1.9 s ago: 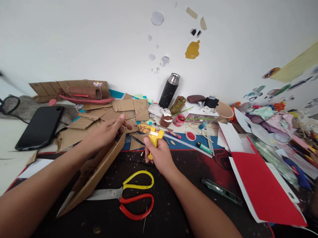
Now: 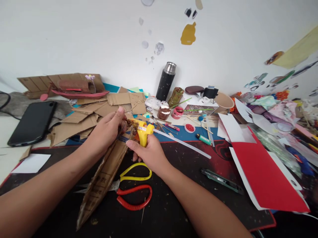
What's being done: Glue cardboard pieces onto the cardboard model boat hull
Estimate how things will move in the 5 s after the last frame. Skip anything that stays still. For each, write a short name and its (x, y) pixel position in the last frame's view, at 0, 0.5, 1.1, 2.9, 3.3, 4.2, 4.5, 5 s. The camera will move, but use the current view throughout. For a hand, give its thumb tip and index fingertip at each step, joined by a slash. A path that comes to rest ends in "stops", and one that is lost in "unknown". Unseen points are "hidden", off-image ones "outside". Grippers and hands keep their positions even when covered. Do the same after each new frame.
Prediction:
cardboard boat hull: (106, 173) (116, 173) (101, 184) (87, 137) (89, 142) (93, 132) stops
yellow hot glue gun: (143, 130) (145, 129) (152, 125) (152, 124) (153, 124) stops
left hand: (129, 105)/(126, 121) (136, 118)/(127, 125) (127, 167)/(130, 147) (99, 117)/(107, 118) (104, 126)/(111, 121) (99, 133)/(109, 117) (100, 134)/(111, 118) (100, 134)/(111, 118)
right hand: (123, 140)/(132, 146) (130, 139)/(134, 142) (139, 128)/(142, 132) (145, 124)/(143, 142) (146, 124)/(147, 148) (146, 126)/(149, 150) (145, 126)/(148, 152) (146, 126)/(146, 150)

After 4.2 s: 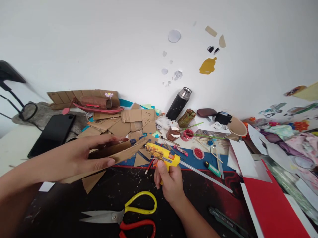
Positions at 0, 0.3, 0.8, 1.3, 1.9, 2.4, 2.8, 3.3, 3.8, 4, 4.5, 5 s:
right hand: (159, 160)/(157, 182) (158, 160)/(156, 184) (158, 160)/(155, 181) (159, 161)/(159, 187) stops

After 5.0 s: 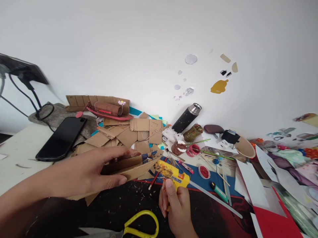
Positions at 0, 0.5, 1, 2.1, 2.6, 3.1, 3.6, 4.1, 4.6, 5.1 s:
left hand: (123, 175)/(133, 152) (122, 176)/(132, 153) (122, 176)/(134, 153) (123, 176)/(134, 153) (123, 177)/(134, 154) (124, 176)/(135, 154) (124, 176)/(134, 154) (122, 174)/(132, 151) (125, 167)/(130, 148) (130, 169)/(131, 149)
right hand: (167, 178)/(164, 211) (167, 178)/(164, 210) (168, 178)/(165, 210) (167, 178)/(164, 209) (167, 179)/(164, 210) (167, 179)/(165, 209) (168, 180)/(166, 210) (168, 175)/(160, 196) (172, 173)/(158, 186) (169, 173)/(157, 189)

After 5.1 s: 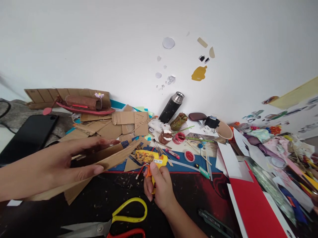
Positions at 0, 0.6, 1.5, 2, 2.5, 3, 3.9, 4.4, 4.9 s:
cardboard boat hull: (92, 164) (90, 166) (105, 183) hidden hidden outside (104, 194) (94, 170) (96, 171)
yellow hot glue gun: (153, 159) (151, 159) (154, 155) (155, 153) (155, 154) (154, 155) (156, 157) (158, 159) (160, 161)
left hand: (107, 161)/(113, 143) (99, 168)/(111, 144) (110, 183)/(121, 159) unknown
right hand: (152, 161)/(143, 177) (153, 156)/(140, 172) (159, 154)/(145, 173) (161, 152)/(146, 179) (161, 152)/(141, 175) (159, 152)/(142, 168) (158, 157)/(144, 167) (156, 161)/(142, 169) (156, 163)/(150, 189)

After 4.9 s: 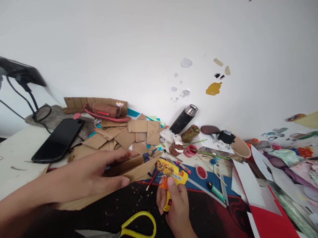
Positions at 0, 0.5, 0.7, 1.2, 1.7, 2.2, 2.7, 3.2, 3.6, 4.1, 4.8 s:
right hand: (169, 175)/(161, 204) (169, 179)/(163, 210) (170, 179)/(163, 210) (170, 181)/(164, 209) (171, 181)/(165, 209) (171, 182)/(165, 209) (172, 182)/(165, 209) (171, 183)/(162, 212) (171, 182)/(164, 210) stops

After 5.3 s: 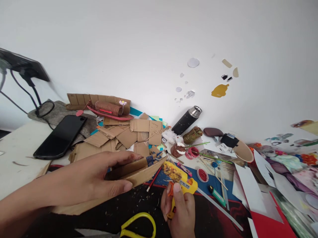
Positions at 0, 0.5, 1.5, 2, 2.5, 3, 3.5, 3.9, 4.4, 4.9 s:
right hand: (175, 183)/(164, 212) (175, 183)/(165, 212) (176, 182)/(165, 209) (176, 181)/(166, 209) (177, 180)/(166, 209) (178, 181)/(168, 209) (179, 179)/(168, 207) (178, 179)/(169, 206) stops

